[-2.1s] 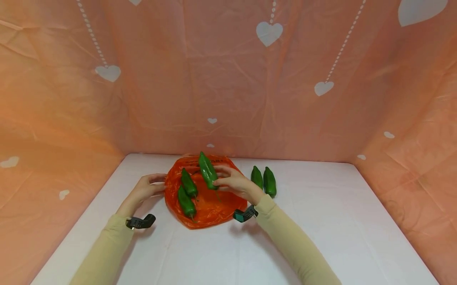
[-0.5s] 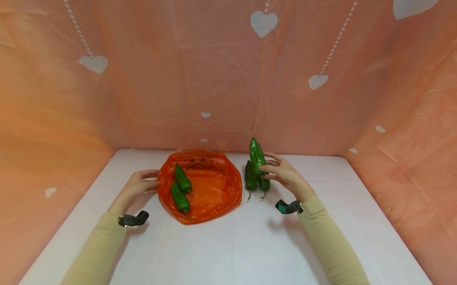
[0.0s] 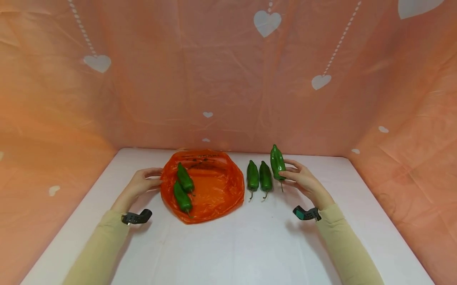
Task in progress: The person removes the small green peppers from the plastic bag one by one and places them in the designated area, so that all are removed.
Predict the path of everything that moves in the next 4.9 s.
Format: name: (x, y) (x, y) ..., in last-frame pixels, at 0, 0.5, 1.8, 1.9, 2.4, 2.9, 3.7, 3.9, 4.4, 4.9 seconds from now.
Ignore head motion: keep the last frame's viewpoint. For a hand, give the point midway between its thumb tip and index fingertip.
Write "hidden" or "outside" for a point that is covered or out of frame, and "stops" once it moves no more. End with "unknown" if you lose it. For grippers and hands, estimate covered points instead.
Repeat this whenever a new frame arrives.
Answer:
green pepper: (278, 163) (284, 172) (282, 178) (282, 178) stops
right hand: (278, 166) (285, 174) (282, 179) (282, 179) (279, 179) (279, 179) (281, 180) (284, 181) (290, 171) (276, 164)

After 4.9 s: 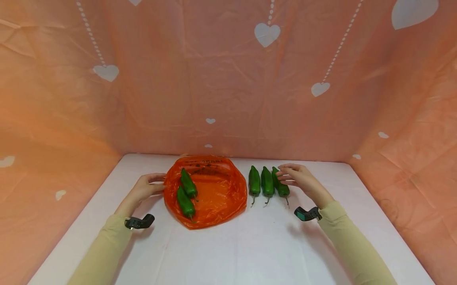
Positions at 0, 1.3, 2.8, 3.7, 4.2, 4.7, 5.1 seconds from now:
right hand: (277, 169) (224, 167) (197, 181) (192, 184) (190, 185) (189, 187) (188, 189)

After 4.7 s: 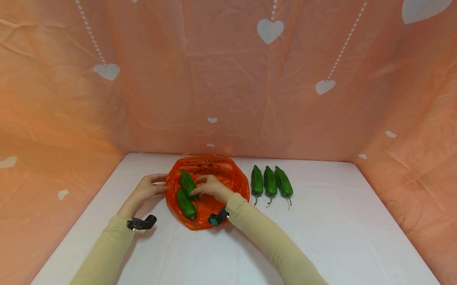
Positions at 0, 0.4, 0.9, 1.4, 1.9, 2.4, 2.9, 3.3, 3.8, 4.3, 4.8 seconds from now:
green pepper: (189, 184) (188, 186) (189, 187) (191, 188) (195, 190) (200, 187) (203, 184) (206, 182) (214, 179) (231, 173) (250, 170)
right hand: (191, 187) (189, 189) (188, 187) (190, 189) (193, 190) (199, 187) (202, 185) (205, 183) (214, 179) (231, 173) (250, 172)

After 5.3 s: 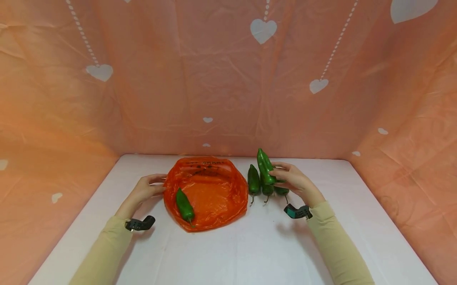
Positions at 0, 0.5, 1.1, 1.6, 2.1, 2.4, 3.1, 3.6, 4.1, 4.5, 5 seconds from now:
green pepper: (266, 167) (281, 166) (291, 171) (293, 177) (294, 179) (293, 179) stops
right hand: (267, 168) (283, 166) (293, 171) (295, 177) (294, 179) (293, 181) (293, 180) (296, 180) (301, 170) (291, 165) (268, 163)

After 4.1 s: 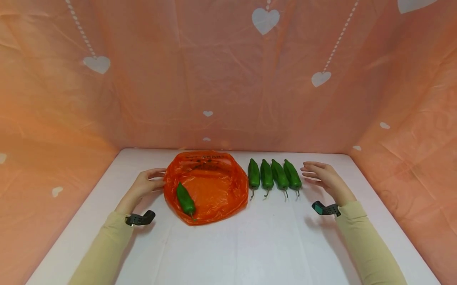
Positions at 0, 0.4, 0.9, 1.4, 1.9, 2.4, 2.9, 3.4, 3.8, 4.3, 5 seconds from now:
right hand: (302, 165) (292, 160) (269, 158) (245, 164) (217, 176) (201, 187) (195, 190) (189, 195) (186, 196) stops

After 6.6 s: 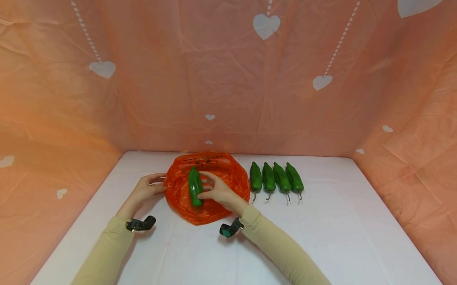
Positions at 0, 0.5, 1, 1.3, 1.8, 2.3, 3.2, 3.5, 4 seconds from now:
green pepper: (196, 187) (203, 182) (217, 175) (229, 172) (250, 167) (274, 166) (305, 169) (310, 171) (311, 175)
right hand: (194, 185) (203, 180) (217, 173) (230, 169) (252, 164) (275, 164) (306, 167) (310, 168) (311, 173)

